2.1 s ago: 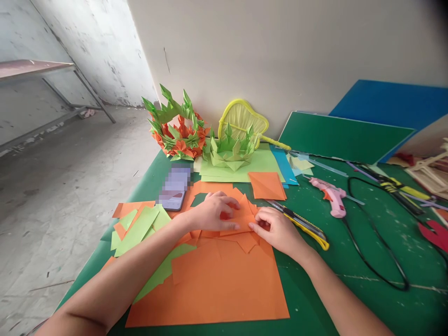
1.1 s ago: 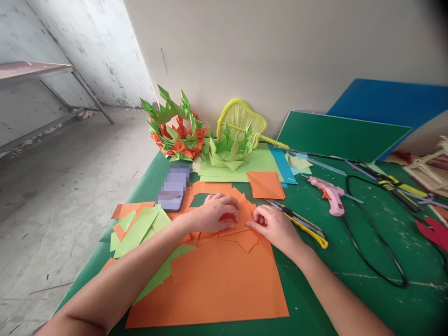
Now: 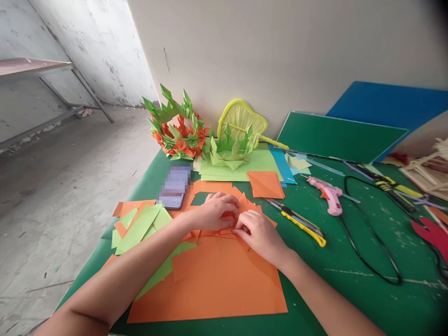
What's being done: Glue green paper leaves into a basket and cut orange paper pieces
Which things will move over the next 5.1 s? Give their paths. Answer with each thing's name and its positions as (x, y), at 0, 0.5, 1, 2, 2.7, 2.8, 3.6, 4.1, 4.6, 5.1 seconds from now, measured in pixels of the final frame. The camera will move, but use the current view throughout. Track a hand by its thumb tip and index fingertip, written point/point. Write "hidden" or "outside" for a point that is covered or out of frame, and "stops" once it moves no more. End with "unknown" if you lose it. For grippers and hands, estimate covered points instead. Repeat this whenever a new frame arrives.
yellow utility knife: (299, 221) (299, 221) (281, 213) (280, 227) (276, 226) (274, 226) (265, 230) (255, 232) (247, 243) (287, 209)
orange paper folded into a triangle: (235, 218) (240, 221) (244, 216) (245, 218) (246, 219) (246, 220) (245, 220) (246, 219) (245, 218) (242, 217)
left hand: (232, 221)/(237, 222) (232, 222)/(236, 222) (239, 235)/(235, 221) (240, 235)/(242, 225) (237, 218)/(247, 219) (237, 218)/(246, 219) (237, 218)/(245, 222) (237, 218)/(244, 222) (237, 216)/(247, 220) (231, 216)/(246, 218)
right hand: (238, 227)/(243, 234) (252, 216)/(256, 219) (282, 217)/(279, 211) (277, 229)/(266, 219) (277, 230)/(265, 224) (276, 230)/(264, 225) (270, 231)/(256, 228) (262, 233)/(249, 230) (257, 243)/(246, 240) (287, 213)/(278, 202)

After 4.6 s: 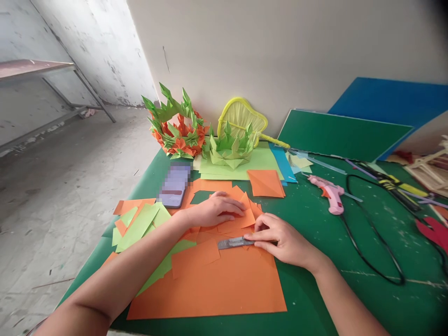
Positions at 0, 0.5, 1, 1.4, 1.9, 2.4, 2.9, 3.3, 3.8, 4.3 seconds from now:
yellow utility knife: (245, 242) (286, 207) (310, 225) stops
orange paper folded into a triangle: (244, 217) (241, 215) (238, 217) (266, 191) (278, 172) stops
small orange paper sheet: (245, 232) (245, 232) (245, 232) (245, 232) (242, 216) (241, 207) (249, 194) (249, 198) (255, 211) (255, 209)
orange paper strip: hidden hidden (198, 245) (188, 258) (191, 261) stops
left hand: (236, 215)/(246, 218) (230, 214)/(246, 216) (204, 231)/(210, 232) (202, 236)/(203, 236) (222, 213)/(221, 198) (231, 213)/(230, 182) (236, 197)/(228, 181) (238, 201)/(232, 191) (253, 215)/(251, 212) (251, 216)/(250, 217)
right hand: (256, 241)/(245, 238) (287, 212)/(278, 201) (260, 223)/(247, 223) (278, 212)/(273, 198) (255, 223)/(255, 204) (266, 212)/(264, 196) (263, 223)/(267, 196) (262, 217)/(256, 215) (256, 216)/(262, 220) (256, 215)/(263, 220)

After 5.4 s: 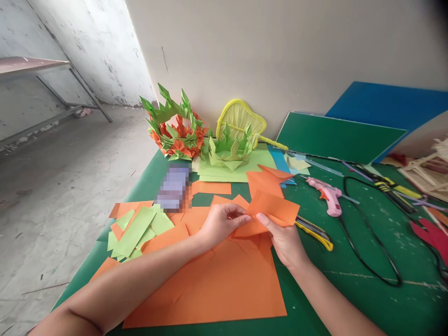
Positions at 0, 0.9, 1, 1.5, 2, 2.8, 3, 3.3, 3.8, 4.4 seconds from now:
small orange paper sheet: (268, 212) (279, 205) (279, 205) (271, 209) (251, 208) stops
left hand: (251, 218)/(245, 219) (248, 224)/(246, 217) (248, 224)/(245, 218) (248, 225)/(248, 224) (237, 223)/(238, 221) (235, 227)/(236, 226) (234, 227)/(235, 227) (228, 226)/(235, 227) (229, 228)/(241, 226) (229, 231)/(237, 229)
right hand: (261, 215)/(265, 198) (278, 204)/(285, 191) (277, 204)/(285, 190) (277, 204)/(278, 190) (250, 228)/(239, 216) stops

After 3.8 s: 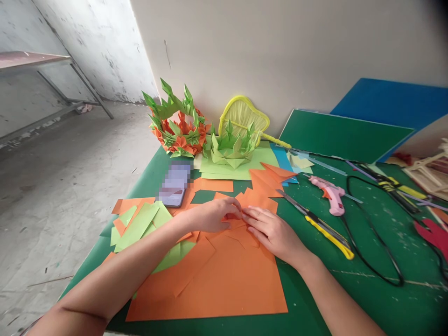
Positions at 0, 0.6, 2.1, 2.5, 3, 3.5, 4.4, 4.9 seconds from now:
small orange paper sheet: (253, 205) (254, 206) (252, 208) (254, 208) (253, 206) (251, 211) (244, 220) (247, 228)
left hand: (231, 225)/(243, 224) (231, 228)/(239, 226) (236, 224)/(245, 219) (233, 224)/(245, 219) (242, 229)/(242, 220) (232, 217)/(244, 199) (220, 184)/(231, 183) (241, 219)/(249, 221)
right hand: (251, 226)/(239, 217) (252, 227)/(240, 217) (256, 228)/(248, 229) (281, 219)/(281, 226) (263, 215)/(264, 193) (279, 210)/(274, 207) (259, 234)/(253, 234) (264, 237)/(258, 236)

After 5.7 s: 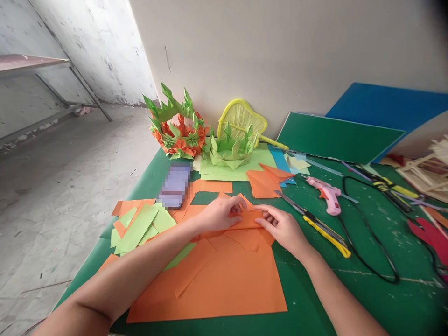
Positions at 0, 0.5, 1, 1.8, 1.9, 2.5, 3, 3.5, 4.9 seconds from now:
left hand: (238, 219)/(245, 210) (240, 221)/(244, 225) (241, 221)/(243, 225) (241, 219)/(247, 225) (242, 220)/(248, 225) (239, 219)/(244, 225) (236, 219)/(242, 224) (233, 217)/(239, 224) (238, 231)/(244, 224)
right hand: (258, 219)/(255, 211) (259, 221)/(254, 213) (263, 226)/(258, 230) (265, 231)/(256, 234) (262, 233)/(252, 234) (241, 242)/(231, 234) (246, 239)/(235, 231) (241, 244)/(232, 227) (286, 214)/(285, 216)

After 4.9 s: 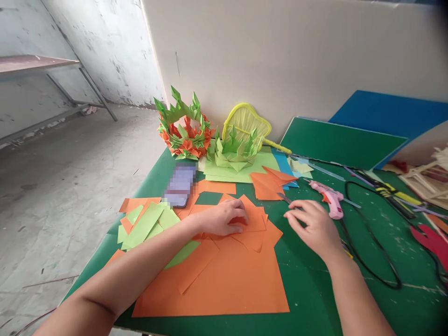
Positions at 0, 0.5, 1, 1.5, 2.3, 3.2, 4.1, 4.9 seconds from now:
yellow utility knife: (288, 201) (303, 212) (289, 225) (288, 224) (282, 226) (278, 227) (268, 229) (257, 227)
left hand: (241, 231)/(247, 225) (240, 226)/(249, 219) (241, 225)/(244, 220) (240, 215)/(246, 219) (238, 214)/(248, 219) (238, 214)/(243, 216) (234, 212)/(248, 217) (236, 212)/(248, 218)
right hand: (289, 216)/(287, 218) (298, 212)/(292, 203) (277, 225)/(267, 218) (278, 225)/(266, 218) (281, 229)/(269, 222) (278, 228)/(265, 222) (270, 229)/(257, 226) (263, 229)/(249, 225)

